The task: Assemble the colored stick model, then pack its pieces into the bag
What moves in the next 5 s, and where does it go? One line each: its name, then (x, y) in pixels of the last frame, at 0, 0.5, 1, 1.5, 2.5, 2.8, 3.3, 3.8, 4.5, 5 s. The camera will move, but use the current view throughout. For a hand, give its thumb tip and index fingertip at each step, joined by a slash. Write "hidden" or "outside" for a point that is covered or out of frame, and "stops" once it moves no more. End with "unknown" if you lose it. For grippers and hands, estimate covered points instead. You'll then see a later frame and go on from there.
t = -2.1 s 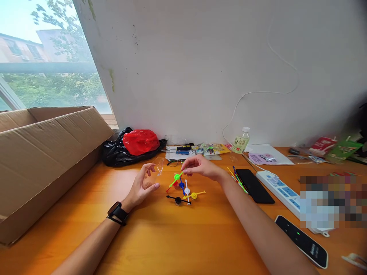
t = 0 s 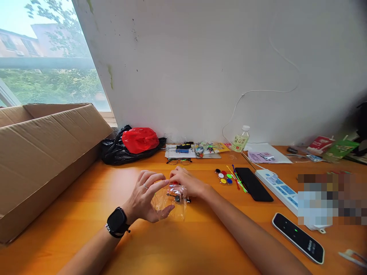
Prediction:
clear plastic bag: (170, 202) (164, 187) (164, 186) (162, 190) (161, 187) (161, 182) (160, 184) (162, 185) (160, 178) (165, 185)
red stick with disc: (174, 184) (181, 159) (177, 187) (161, 186) (156, 189) (155, 188) (154, 190) (154, 191) (149, 183) (156, 189)
black stick with disc: (177, 199) (177, 199) (177, 199) (177, 199) (177, 199) (177, 199) (177, 199) (177, 199) (177, 197) (176, 179)
left hand: (169, 203)/(168, 183) (168, 194)/(162, 172) (169, 194)/(164, 172) (169, 196)/(165, 176) (167, 194)/(161, 172) (169, 190)/(161, 168) (168, 192)/(164, 167) (159, 196)/(165, 171) (153, 191)/(161, 168) (158, 196)/(167, 171)
right hand: (170, 191)/(172, 191) (183, 154)/(181, 153) (179, 183)/(171, 190) (167, 183)/(168, 190) (161, 199)/(160, 194) (167, 188)/(174, 192) (164, 194)/(156, 180) (169, 179)/(170, 174) (181, 199)/(185, 199) (179, 176)/(182, 180)

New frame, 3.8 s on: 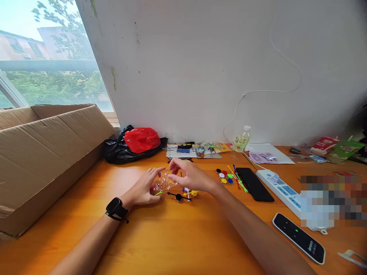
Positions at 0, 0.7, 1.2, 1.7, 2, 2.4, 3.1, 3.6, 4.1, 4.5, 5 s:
green stick with disc: (158, 193) (153, 187) (158, 194) (161, 196) (161, 196) (161, 198) (161, 196) (160, 194) (159, 192) stops
red stick with disc: (155, 189) (151, 181) (157, 187) (158, 190) (158, 191) (159, 193) (160, 190) (161, 188) hidden hidden hidden
black stick with disc: (178, 197) (178, 195) (177, 178) (171, 181) (169, 180) (167, 183) (158, 194) (157, 191) stops
blue stick with disc: (183, 189) (183, 189) (183, 189) (183, 189) (183, 189) (183, 189) (183, 189) (183, 189) (183, 183) (183, 184) (180, 173)
left hand: (160, 195)/(166, 170) (154, 190)/(162, 168) (159, 194)/(168, 170) (160, 197)/(172, 171) (160, 198)/(172, 173) (162, 199)/(174, 175) (164, 198)/(173, 174) (161, 195)/(170, 171) stops
right hand: (170, 177)/(171, 173) (181, 198)/(185, 197) (180, 175)/(183, 179) (178, 176)/(175, 179) (177, 175)/(178, 180) (172, 178)/(175, 183) (175, 188)/(164, 191) (184, 169)/(183, 172) (185, 177)/(181, 181) (188, 177)/(183, 180) (190, 171)/(187, 172)

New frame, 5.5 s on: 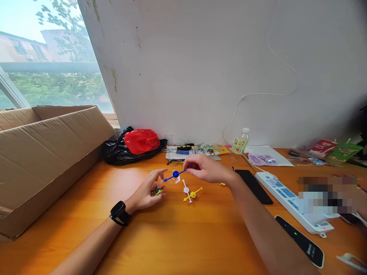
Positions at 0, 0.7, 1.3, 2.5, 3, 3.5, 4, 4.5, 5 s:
blue stick with disc: (175, 174) (161, 184) (156, 189) (157, 189) (156, 190) (157, 190) hidden hidden hidden
white stick with disc: (186, 190) (186, 190) (186, 190) (187, 174) (187, 163) (178, 180) (164, 182) (161, 184) (158, 184)
yellow stick with disc: (193, 195) (193, 195) (193, 195) (193, 195) (193, 195) (193, 195) (193, 195) (193, 195) (195, 187)
right hand: (188, 170)/(186, 173) (169, 183)/(168, 186) (181, 172)/(171, 173) (183, 173)/(186, 177) (187, 166)/(188, 167) (181, 180)/(181, 182) (172, 178)/(171, 180) (163, 182)/(164, 182) (176, 169)/(172, 172)

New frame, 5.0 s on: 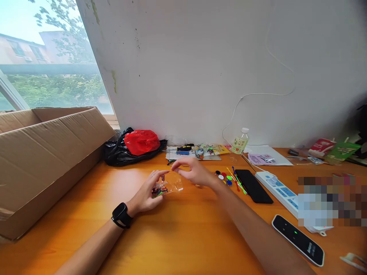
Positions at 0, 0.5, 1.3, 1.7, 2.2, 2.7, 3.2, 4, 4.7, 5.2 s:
clear plastic bag: (168, 186) (168, 185) (168, 186) (164, 188) (163, 185) (160, 176) (169, 176) (174, 187) (176, 201) (169, 204)
green stick with disc: (159, 193) (160, 192) (160, 194) (160, 195) (158, 191) (162, 195) (176, 179) (180, 192) (174, 213) (165, 216)
black stick with disc: (155, 191) (156, 191) (157, 191) (157, 193) (162, 188) (167, 182) (171, 176) (176, 185) (176, 202) (167, 208)
blue stick with disc: hidden hidden hidden hidden hidden hidden hidden (174, 188) (171, 204) (161, 206)
white stick with disc: (159, 185) (159, 185) hidden hidden hidden hidden (166, 180) (167, 187) (168, 196) (164, 199)
yellow stick with disc: (198, 184) (197, 183) (170, 180) (162, 186) hidden hidden hidden (173, 193) (173, 204) (172, 204)
left hand: (163, 194)/(169, 174) (161, 194)/(168, 173) (165, 193)/(170, 174) (167, 195)/(173, 176) (166, 189)/(168, 172) (166, 180)/(156, 163) (160, 171)/(162, 175) (162, 174)/(162, 180) (172, 180)/(170, 186) (172, 183)/(170, 189)
right hand: (176, 170)/(172, 172) (204, 188)/(204, 185) (178, 180)/(179, 184) (168, 188)/(168, 192) (169, 174)/(164, 176) (160, 179)/(162, 178) (178, 171)/(181, 172) (183, 193)/(187, 200) (190, 189)/(187, 179) (183, 205)/(185, 206)

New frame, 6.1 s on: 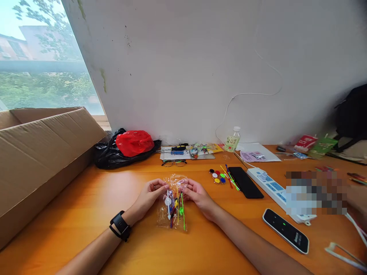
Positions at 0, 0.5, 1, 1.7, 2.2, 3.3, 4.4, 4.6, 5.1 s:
clear plastic bag: (173, 203) (173, 211) (177, 207) (176, 208) (177, 207) (174, 190) (175, 203) (175, 208) (176, 215)
green stick with disc: (182, 210) (182, 216) (186, 208) (186, 209) (185, 207) (181, 192) (183, 197) (183, 203) (184, 212)
red stick with disc: (174, 213) (175, 218) (178, 212) hidden hidden hidden hidden hidden (179, 222)
black stick with disc: (176, 205) (175, 210) (179, 202) (179, 202) (179, 200) (175, 189) (177, 200) (177, 203) (177, 213)
blue stick with disc: (171, 208) (172, 212) (175, 208) (176, 209) (176, 206) (173, 192) (177, 206) (175, 210) (175, 219)
white stick with disc: (168, 201) (167, 207) (170, 202) (171, 202) (171, 202) (167, 189) (171, 204) (170, 208) (168, 214)
yellow stick with disc: (176, 203) (176, 208) (179, 202) (180, 203) (179, 202) (175, 189) (175, 194) (177, 202) (177, 211)
left hand: (172, 187)/(168, 190) (175, 191)/(172, 193) (171, 188)/(168, 189) (167, 189)/(166, 187) (165, 187)/(164, 189) (163, 180)/(159, 177) (170, 185)/(169, 193) (173, 187)/(170, 195) (177, 193)/(173, 198)
right hand: (180, 187)/(180, 183) (177, 190)/(177, 194) (182, 185)/(181, 189) (186, 188)/(183, 186) (190, 187)/(184, 189) (181, 186)/(180, 188) (180, 189)/(183, 194) (179, 190)/(177, 193) (177, 191)/(182, 196)

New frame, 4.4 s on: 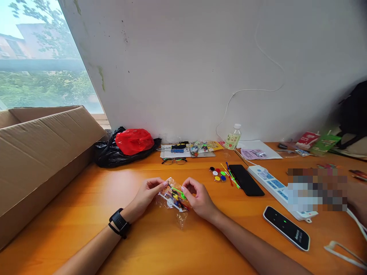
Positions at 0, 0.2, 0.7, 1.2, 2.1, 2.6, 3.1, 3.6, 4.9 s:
clear plastic bag: (174, 201) (174, 206) (175, 213) (174, 215) (174, 204) (172, 208) (173, 199) (171, 201) (171, 208)
green stick with disc: (183, 196) (183, 201) (184, 210) (182, 214) (183, 207) (181, 210) (182, 201) (180, 206) (181, 211)
red stick with disc: hidden hidden (178, 219) (177, 217) (175, 214) (173, 216) (172, 213) (172, 210) hidden
black stick with disc: (177, 198) (176, 201) (177, 211) (176, 212) (176, 201) (175, 206) (176, 195) (175, 197) (174, 205)
blue stick with disc: (177, 204) (175, 208) (174, 216) (174, 218) (172, 207) (170, 210) (172, 201) (171, 203) (170, 209)
white stick with disc: (170, 202) (169, 207) (168, 212) (167, 213) (169, 200) (166, 203) (169, 194) (167, 196) (167, 202)
yellow stick with disc: (175, 192) (176, 200) (177, 209) (176, 210) (176, 201) (175, 205) (176, 195) (174, 198) (175, 205)
left hand: (169, 183)/(169, 191) (172, 185)/(170, 193) (177, 191)/(173, 196) (176, 192)/(173, 193) (176, 194)/(174, 192) (177, 193)/(174, 198) (172, 184)/(170, 194) (174, 187)/(175, 187) (174, 190)/(176, 195)
right hand: (180, 187)/(183, 192) (178, 188)/(177, 191) (177, 190)/(182, 194) (177, 192)/(182, 196) (177, 191)/(181, 194) (175, 194)/(173, 194) (181, 184)/(186, 191) (179, 188)/(184, 194) (176, 193)/(180, 196)

